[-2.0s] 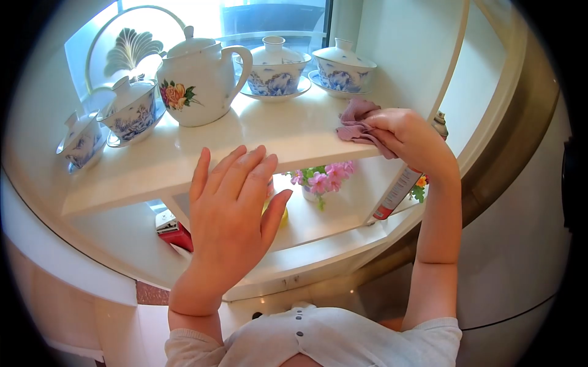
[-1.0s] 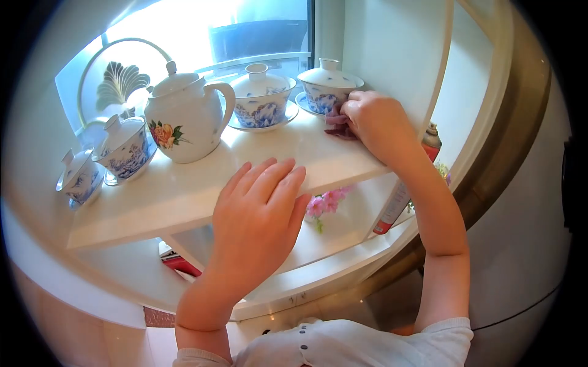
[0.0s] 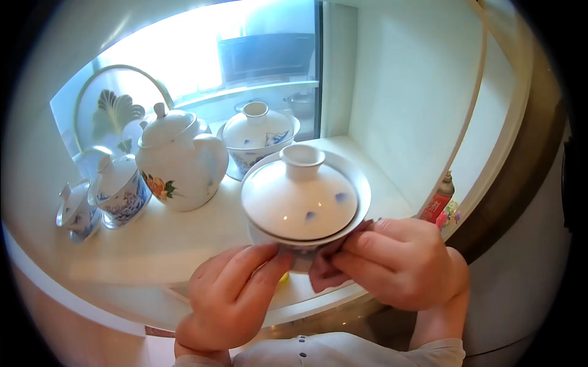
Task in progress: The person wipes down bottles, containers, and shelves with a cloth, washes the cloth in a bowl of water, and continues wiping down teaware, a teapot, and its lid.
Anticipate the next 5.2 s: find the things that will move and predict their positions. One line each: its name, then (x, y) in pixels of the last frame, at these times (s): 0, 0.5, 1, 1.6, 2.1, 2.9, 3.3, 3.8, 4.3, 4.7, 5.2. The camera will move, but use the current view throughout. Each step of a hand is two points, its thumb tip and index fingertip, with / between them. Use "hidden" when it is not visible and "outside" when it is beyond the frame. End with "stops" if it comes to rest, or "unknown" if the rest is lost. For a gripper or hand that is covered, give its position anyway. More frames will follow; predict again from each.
mauve cleaning cloth: (333, 261) (362, 166) (348, 165) (344, 147) (342, 153) (336, 136) (340, 148) (347, 179) (328, 146) (340, 143) (337, 171)
blue-and-white lidded teacup with saucer: (305, 200) (272, 211) (266, 220) (260, 227) (262, 222) (261, 218) (259, 218) (261, 218) stops
left hand: (273, 273)/(282, 251) (248, 271)/(254, 258) (231, 273)/(238, 265) (228, 270)/(232, 261) (227, 268)/(234, 260) (230, 267)/(238, 258) (220, 274)/(232, 263) (223, 273)/(234, 267) (225, 270)/(236, 263) (236, 268)/(238, 261) (234, 266)/(239, 261)
right hand: (350, 263)/(356, 259) (368, 192)/(367, 162) (341, 193)/(341, 167) (337, 171)/(340, 156) (330, 172)/(327, 163) (327, 155)/(326, 154) (315, 169)/(302, 165) (348, 208)/(338, 197) (332, 158)/(325, 164) (335, 167)/(342, 162) (323, 201)/(320, 179)

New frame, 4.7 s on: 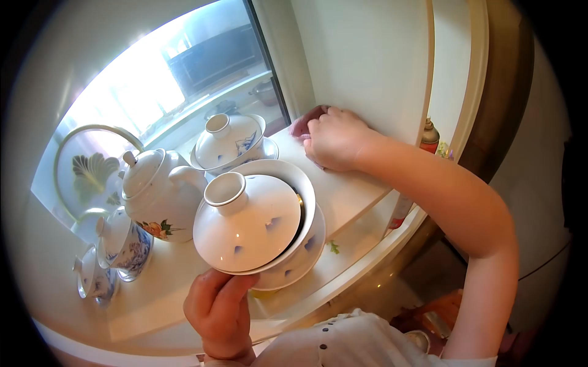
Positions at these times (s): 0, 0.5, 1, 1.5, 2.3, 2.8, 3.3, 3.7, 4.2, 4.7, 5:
mauve cleaning cloth: (311, 123) (315, 153) (323, 131) (326, 155) (308, 129) (329, 158) (357, 183) (432, 212) (427, 216) (418, 186) (324, 186)
blue-and-white lidded teacup with saucer: (256, 221) (258, 221) (258, 219) (257, 221) (258, 220) (256, 221) (264, 214) (304, 199) (330, 139) (318, 120) (297, 121)
left hand: (250, 279)/(248, 272) (248, 278)/(249, 273) (249, 279)/(251, 273) (248, 279)/(249, 274) (242, 279)/(247, 273) (237, 290)/(243, 281) (257, 277)/(253, 267) (294, 259)/(294, 243) (325, 194)/(327, 189) (306, 184)/(309, 166) (287, 257)/(269, 240)
right hand: (314, 148)/(319, 141) (311, 187)/(302, 165) (314, 158)/(322, 140) (331, 188)/(312, 167) (289, 160)/(296, 163) (332, 197)/(324, 168) (360, 215)/(348, 192) (439, 193)/(437, 185) (422, 211)/(433, 194) (427, 171)/(429, 157) (318, 198)/(322, 153)

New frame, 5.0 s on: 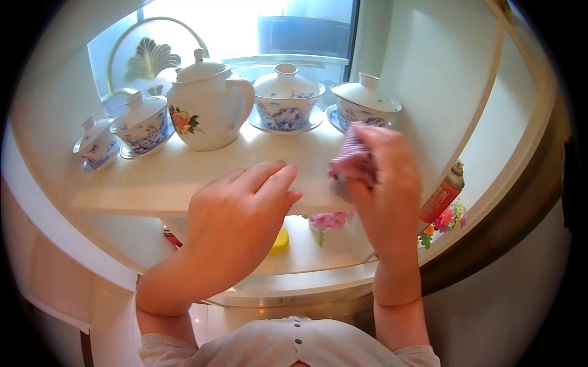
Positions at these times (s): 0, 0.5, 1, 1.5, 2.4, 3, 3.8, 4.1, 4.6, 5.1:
mauve cleaning cloth: (355, 160) (271, 163) (232, 166) (219, 192) stops
white teapot with rose pattern: (205, 106) (205, 106) (205, 106) (207, 106) (201, 100) (218, 104) (233, 295) (151, 336) (173, 320) (195, 289)
left hand: (291, 200)/(286, 174) (222, 229)/(210, 190) (227, 233)/(213, 183) (220, 235)/(211, 186) (219, 234)/(208, 186) (179, 240)/(178, 221) (103, 334)/(68, 265) (93, 322)/(77, 278) (140, 307)/(130, 290) (174, 284)/(171, 271)
right hand: (347, 161)/(370, 123) (237, 215)/(265, 159) (216, 195)/(223, 160) (238, 88)/(264, 92) (243, 62)/(252, 86) (368, 36)/(357, 96) (416, 344)/(362, 312) outside/(263, 364) (211, 346)/(215, 344) (215, 302)/(217, 304)

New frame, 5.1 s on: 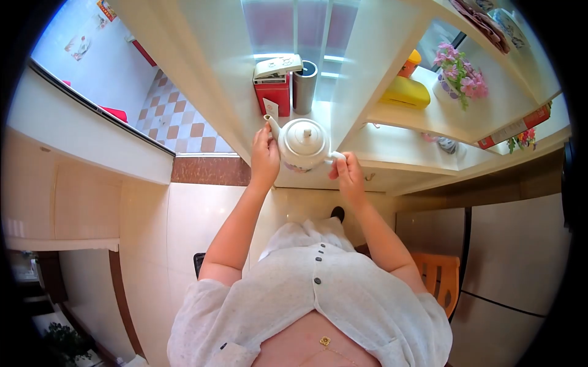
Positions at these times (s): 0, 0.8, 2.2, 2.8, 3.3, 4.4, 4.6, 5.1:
mauve cleaning cloth: (480, 24) (480, 24) (480, 24) (480, 24) (474, 14) (298, 116) (302, 120) (307, 119)
white teapot with rose pattern: (303, 145) (292, 133) (294, 128) stops
left hand: (272, 141)/(269, 123) (274, 141)/(262, 128) (279, 147)/(266, 129) (300, 138)/(288, 116) (305, 137)/(295, 119) (295, 132)/(287, 112) stops
right hand: (338, 159)/(335, 163) (320, 128)/(320, 126) (318, 139)/(323, 125) (437, 128)/(441, 118) (474, 27)/(471, 13) (299, 123)/(297, 112) (301, 133)/(299, 124) (310, 124)/(310, 114)

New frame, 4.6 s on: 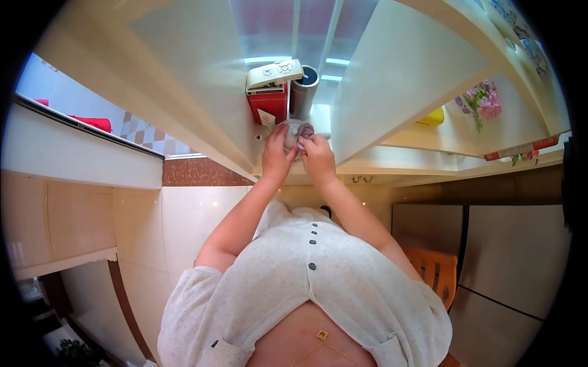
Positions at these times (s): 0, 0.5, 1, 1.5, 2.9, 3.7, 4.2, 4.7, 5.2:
mauve cleaning cloth: (304, 136) (309, 133) (313, 140) (312, 157) (355, 214) (248, 278) (251, 295) (276, 256) (313, 208)
white teapot with rose pattern: (293, 138) (294, 138) (297, 142) (294, 145) (307, 199) (241, 259) (237, 262) (265, 242) (285, 235)
left hand: (296, 147)/(286, 126) (298, 147)/(286, 126) (296, 150)/(287, 128) (290, 153)/(279, 135) (275, 192)/(292, 183) (200, 276)/(219, 256) (196, 282)/(214, 266) (222, 253)/(244, 235) (242, 238)/(261, 224)
right hand: (303, 150)/(300, 140) (311, 138)/(311, 126) (314, 150)/(317, 138) (309, 167)/(313, 149) (352, 220)/(355, 217) (250, 295)/(237, 286) (252, 302)/(243, 309) (279, 274)/(271, 266) (306, 225)/(303, 220)

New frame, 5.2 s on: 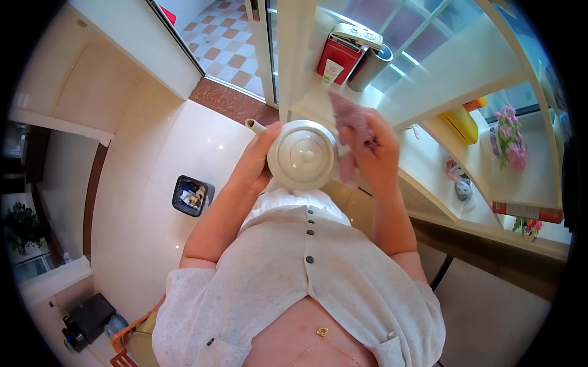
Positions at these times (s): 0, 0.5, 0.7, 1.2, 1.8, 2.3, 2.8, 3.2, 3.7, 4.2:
mauve cleaning cloth: (352, 128) (338, 143) (318, 117) (319, 153) (309, 129) (314, 131) (312, 138) (312, 137) (343, 125) (319, 142)
white teapot with rose pattern: (302, 156) (298, 165) (299, 167) (288, 157) (292, 162) (297, 147) (299, 156) stops
left hand: (274, 121)/(293, 126) (275, 130)/(292, 132) (276, 129)/(293, 134) (261, 122)/(283, 130) (268, 126)/(286, 132) (272, 111)/(294, 117) (277, 123)/(293, 128) (276, 119)/(292, 122) stops
right hand: (344, 131)/(346, 122) (332, 150)/(324, 134) (318, 131)/(313, 112) (331, 160)/(321, 149) (319, 139)/(315, 132) (314, 146)/(317, 132) (313, 154)/(317, 143) (308, 153)/(320, 140) (334, 127)/(328, 113) (314, 156)/(322, 148)

